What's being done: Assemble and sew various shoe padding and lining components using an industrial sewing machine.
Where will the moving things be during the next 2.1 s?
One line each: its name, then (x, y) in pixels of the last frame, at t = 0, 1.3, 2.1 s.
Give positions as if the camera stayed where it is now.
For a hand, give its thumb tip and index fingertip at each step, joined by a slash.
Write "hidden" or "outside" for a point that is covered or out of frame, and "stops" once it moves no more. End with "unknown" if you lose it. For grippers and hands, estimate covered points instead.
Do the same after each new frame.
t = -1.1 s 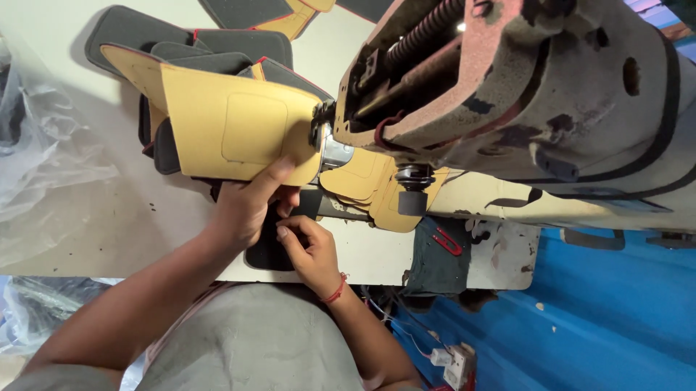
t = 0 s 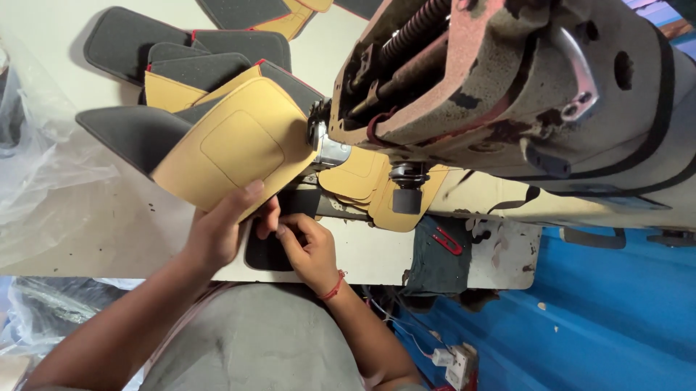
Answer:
yellow shoe lining panel with dark padded flap: (239, 141) (269, 169) (273, 134)
left hand: (253, 184)/(270, 202) (255, 179)/(234, 136) (269, 164)/(247, 123)
right hand: (281, 228)/(280, 227) (281, 226)/(274, 218) (314, 187)/(298, 198)

